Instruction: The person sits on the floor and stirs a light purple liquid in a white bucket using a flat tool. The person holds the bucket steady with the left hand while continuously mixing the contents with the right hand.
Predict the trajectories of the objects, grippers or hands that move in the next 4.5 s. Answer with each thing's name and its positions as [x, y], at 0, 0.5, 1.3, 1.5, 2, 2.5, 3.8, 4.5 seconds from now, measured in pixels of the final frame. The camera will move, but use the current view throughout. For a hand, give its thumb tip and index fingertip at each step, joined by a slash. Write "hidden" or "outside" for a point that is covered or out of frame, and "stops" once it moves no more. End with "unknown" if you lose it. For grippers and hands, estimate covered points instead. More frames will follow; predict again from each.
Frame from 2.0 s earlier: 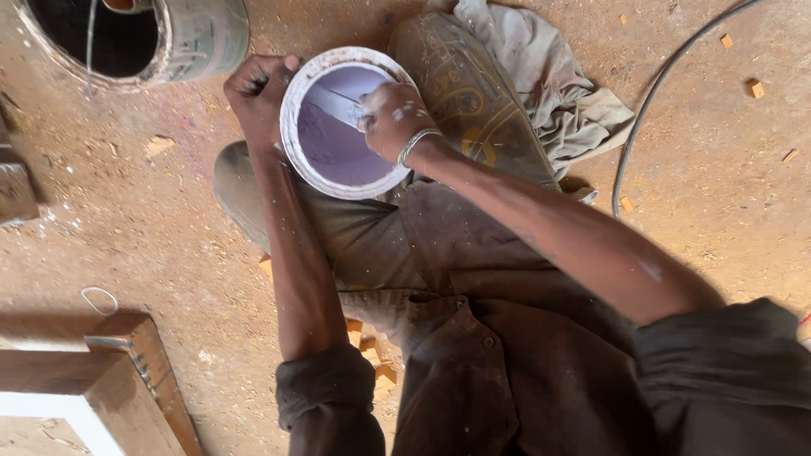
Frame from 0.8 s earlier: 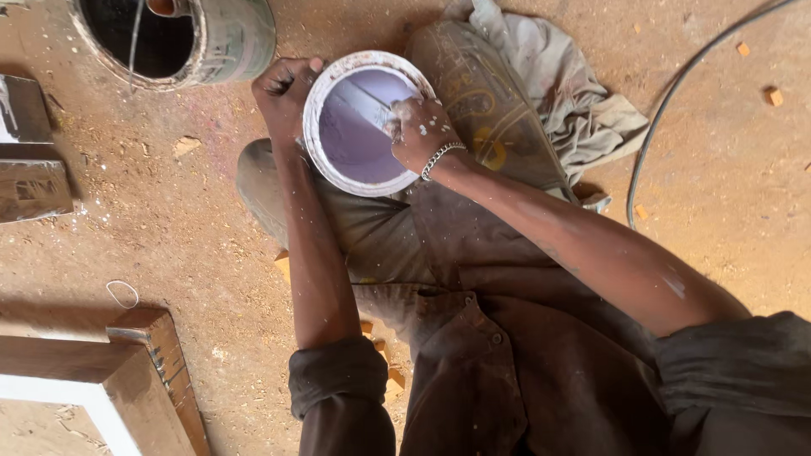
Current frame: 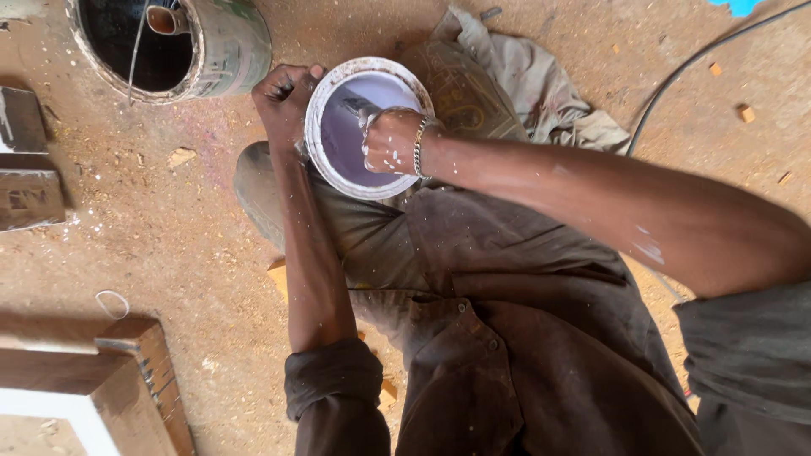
flat metal putty knife: [360, 109] [374, 109] [353, 108] [358, 117] [372, 130] [375, 106] [358, 141] [385, 113]
left hand: [317, 66]/[315, 80] [320, 66]/[317, 85] [318, 69]/[319, 81] [315, 67]/[312, 86] [320, 68]/[320, 81] [328, 69]/[325, 80] [331, 67]/[327, 76] [323, 63]/[308, 65]
right hand: [393, 151]/[395, 149] [397, 113]/[397, 112] [390, 135]/[398, 135] [377, 127]/[381, 121] [393, 141]/[382, 124] [420, 110]/[398, 91] [396, 151]/[377, 132] [417, 138]/[419, 140]

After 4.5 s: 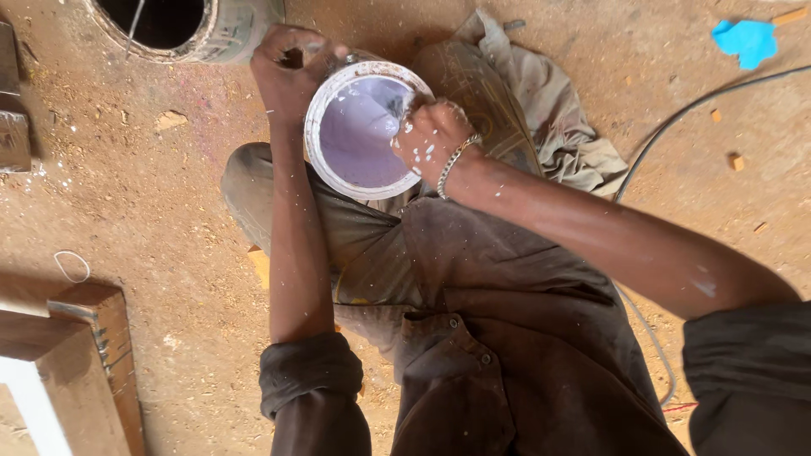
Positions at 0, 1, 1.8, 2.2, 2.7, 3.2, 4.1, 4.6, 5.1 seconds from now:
white paint bucket: [369, 128] [376, 129] [372, 129] [382, 108] [382, 99] [376, 114] [374, 117] [383, 78] [389, 97]
flat metal putty knife: [394, 110] [403, 116] [380, 125] [399, 90] [385, 80] [374, 129] [391, 105] [383, 116] [372, 149]
left hand: [336, 46]/[319, 46] [351, 36]/[352, 56] [340, 52]/[342, 55] [343, 38]/[346, 40] [348, 22]/[348, 26] [345, 56]/[350, 60] [313, 30]/[356, 46] [408, 1]/outside [424, 33]/[419, 26]
right hand: [424, 141]/[426, 143] [415, 122]/[410, 120] [385, 130]/[393, 123] [384, 90]/[394, 81] [384, 92]/[392, 77] [381, 154]/[381, 125] [410, 137]/[410, 129] [411, 149]/[405, 125] [393, 169]/[391, 154]

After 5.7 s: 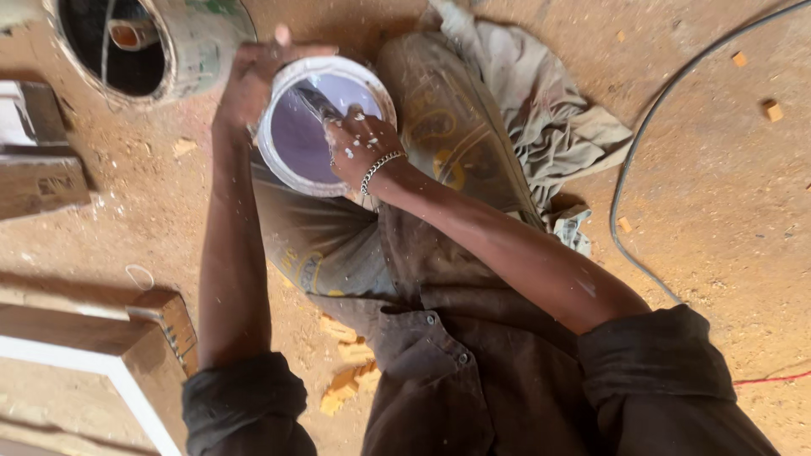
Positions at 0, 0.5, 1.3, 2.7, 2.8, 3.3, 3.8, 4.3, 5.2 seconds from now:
white paint bucket: [326, 125] [335, 123] [317, 125] [284, 127] [285, 128] [283, 122] [293, 128] [294, 130] [300, 128]
flat metal putty knife: [321, 108] [315, 131] [319, 127] [276, 124] [277, 127] [277, 118] [279, 124] [281, 115] [291, 134]
left hand: [283, 28]/[323, 50] [285, 26]/[325, 50] [242, 45]/[297, 56] [183, 35]/[275, 55] [181, 40]/[272, 60] [153, 48]/[252, 52] [176, 58]/[269, 62] [169, 54]/[263, 58] [203, 53]/[275, 57]
right hand: [336, 152]/[329, 126] [341, 177]/[341, 170] [338, 131]/[334, 125] [297, 144]/[299, 138] [295, 138]/[299, 134] [327, 138]/[321, 121] [282, 128]/[290, 138] [342, 144]/[338, 140] [300, 144]/[304, 148]

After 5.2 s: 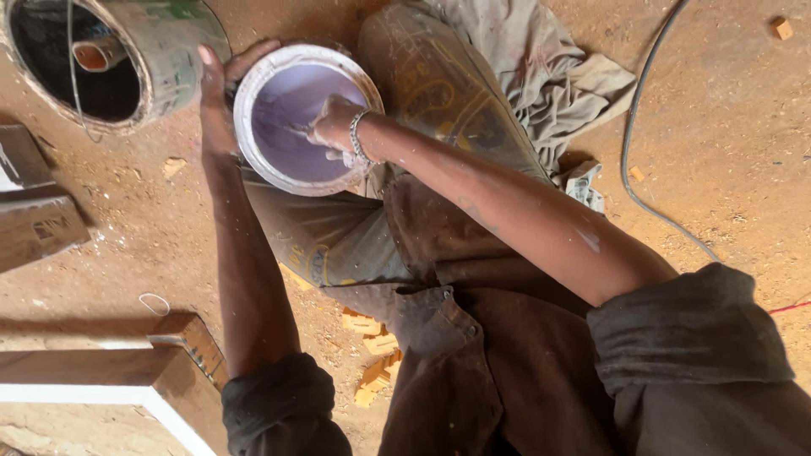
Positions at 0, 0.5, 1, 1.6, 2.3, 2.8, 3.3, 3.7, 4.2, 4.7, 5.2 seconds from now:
white paint bucket: [308, 119] [299, 114] [305, 118] [309, 114] [334, 118] [332, 118] [330, 126] stops
flat metal putty knife: [297, 128] [281, 116] [296, 120] [290, 115] [326, 101] [315, 137] [327, 132] [322, 113] [322, 119] [312, 115] [314, 122]
left hand: [195, 51]/[269, 45] [163, 49]/[251, 46] [176, 41]/[275, 43] [175, 39]/[267, 44] [226, 30]/[294, 50] [225, 35]/[291, 55] [224, 43]/[294, 63] [222, 52]/[293, 66] [224, 52]/[295, 63] [221, 52]/[288, 68] [220, 52]/[285, 69]
right hand: [307, 137]/[311, 141] [332, 138]/[331, 125] [306, 130]/[304, 133] [342, 134]/[342, 120] [325, 114]/[335, 106] [330, 161]/[328, 157] [343, 160]/[337, 153] [329, 150]/[330, 140] [340, 156]/[341, 145] [329, 153]/[322, 141] [328, 155]/[325, 149]

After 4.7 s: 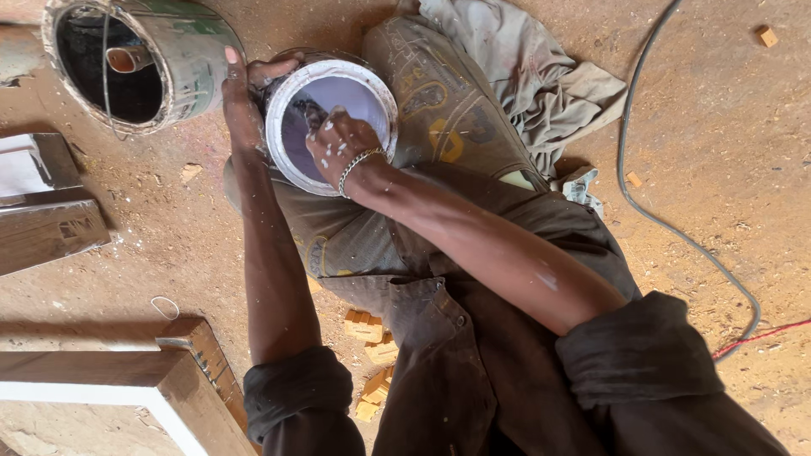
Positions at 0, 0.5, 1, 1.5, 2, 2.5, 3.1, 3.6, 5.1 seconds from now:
white paint bucket: [329, 123] [329, 123] [328, 124] [333, 124] [335, 122] [329, 131] [325, 138] stops
flat metal putty knife: [312, 114] [314, 120] [315, 130] [323, 137] [332, 119] [352, 111] [336, 153] [330, 137] [347, 114]
left hand: [226, 50]/[288, 67] [226, 49]/[286, 68] [225, 53]/[286, 68] [232, 58]/[296, 73] [235, 51]/[295, 68] [234, 60]/[296, 70] [230, 67]/[297, 76] [225, 72]/[292, 79] [222, 71]/[294, 75]
right hand: [327, 150]/[321, 139] [326, 152]/[324, 146] [351, 157]/[350, 159] [350, 162]/[349, 162] [379, 154]/[375, 147] [367, 145]/[359, 129] [347, 164]/[348, 138] [356, 155]/[360, 138] [364, 144]/[359, 129]

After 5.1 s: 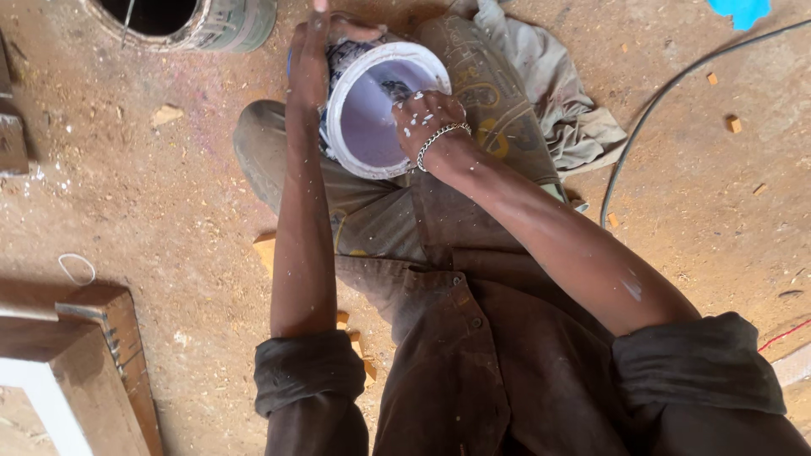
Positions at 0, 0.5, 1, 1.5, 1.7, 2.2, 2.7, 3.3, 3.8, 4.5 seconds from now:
flat metal putty knife: [395, 91] [382, 130] [377, 102] [384, 120] [378, 131] [384, 98] [393, 112] [380, 133] [416, 112] [382, 134]
left hand: [313, 0]/[371, 33] outside/[373, 33] outside/[368, 34] outside/[372, 32] outside/[373, 33] outside/[354, 24] outside/[366, 30] stops
right hand: [405, 126]/[401, 110] [390, 153]/[400, 141] [399, 132]/[405, 112] [401, 148]/[402, 129] [380, 157]/[384, 141] [406, 133]/[407, 108] [403, 149]/[402, 124] [381, 136]/[375, 137] [427, 122]/[422, 123] [385, 144]/[394, 132]

